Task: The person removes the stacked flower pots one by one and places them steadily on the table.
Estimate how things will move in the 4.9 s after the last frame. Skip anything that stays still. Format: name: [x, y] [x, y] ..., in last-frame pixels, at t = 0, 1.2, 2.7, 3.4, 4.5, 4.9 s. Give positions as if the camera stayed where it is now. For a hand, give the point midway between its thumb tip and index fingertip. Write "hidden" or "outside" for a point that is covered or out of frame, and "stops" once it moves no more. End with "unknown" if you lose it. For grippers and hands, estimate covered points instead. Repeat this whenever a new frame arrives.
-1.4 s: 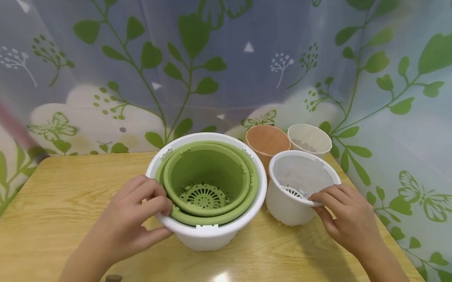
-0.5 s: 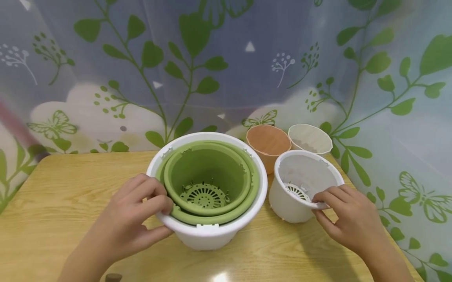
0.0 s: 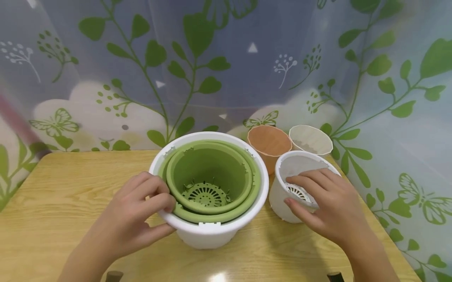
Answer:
small green flower pot: [209, 179] [206, 179] [210, 178] [211, 175] [220, 159] [241, 137]
right hand: [285, 187] [220, 199] [213, 202] [219, 197] [249, 181] [275, 172]

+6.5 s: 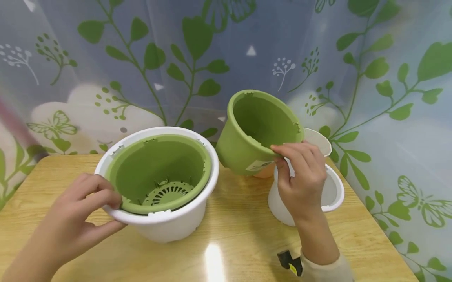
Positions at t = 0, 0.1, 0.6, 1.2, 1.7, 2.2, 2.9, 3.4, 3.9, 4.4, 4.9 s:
small green flower pot: [258, 134] [252, 134] [233, 142] [223, 152] [218, 152] [216, 151] [217, 150] [213, 146] stops
large green flower pot: [160, 175] [154, 177] [135, 185] [131, 186] [131, 184] [131, 183] [130, 185] [129, 186] [131, 184] [136, 184] [139, 184]
large white flower pot: [159, 186] [155, 187] [140, 194] [138, 195] [137, 194] [138, 193] [137, 194] [138, 194] [140, 194] [141, 194] [144, 193]
left hand: [127, 211] [121, 213] [95, 221] [91, 222] [92, 221] [91, 221] [91, 221] [94, 226] [102, 228] stops
right hand: [273, 148] [267, 148] [245, 150] [232, 154] [227, 156] [227, 157] [221, 157] [198, 170] [166, 217] [165, 219] [165, 225]

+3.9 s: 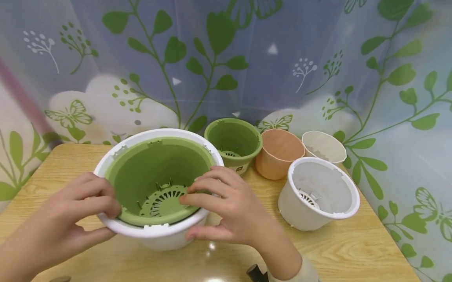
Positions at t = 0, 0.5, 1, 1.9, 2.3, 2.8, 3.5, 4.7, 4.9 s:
large green flower pot: [160, 182] [160, 182] [162, 182] [167, 181] [174, 179] [176, 180] [184, 166] [235, 146] [247, 147]
large white flower pot: [160, 190] [160, 190] [163, 190] [166, 189] [166, 198] [167, 200] [167, 204] [166, 198] [164, 195]
left hand: [124, 222] [126, 222] [123, 223] [121, 222] [128, 223] stops
right hand: [184, 215] [182, 216] [182, 222] [187, 220] [196, 208] [206, 202] [230, 195] [313, 208] [328, 205]

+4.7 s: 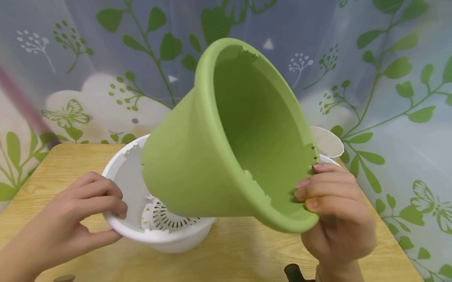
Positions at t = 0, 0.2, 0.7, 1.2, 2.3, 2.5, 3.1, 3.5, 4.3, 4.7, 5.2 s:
large green flower pot: [230, 141] [242, 142] [253, 151] [267, 154] [259, 178] [260, 182] [253, 192] [251, 196] stops
large white flower pot: [162, 194] [161, 192] [149, 184] [146, 181] [142, 178] [142, 177] [141, 179] [141, 178] [141, 179] [141, 178] [142, 169]
left hand: [129, 219] [129, 220] [117, 213] [111, 211] [106, 207] [106, 207] [107, 208] [107, 207] [107, 207] [107, 207] [111, 194]
right hand: [308, 201] [323, 198] [304, 190] [320, 196] [277, 190] [271, 191] [257, 197] [251, 201] [247, 222] [250, 229] [243, 233]

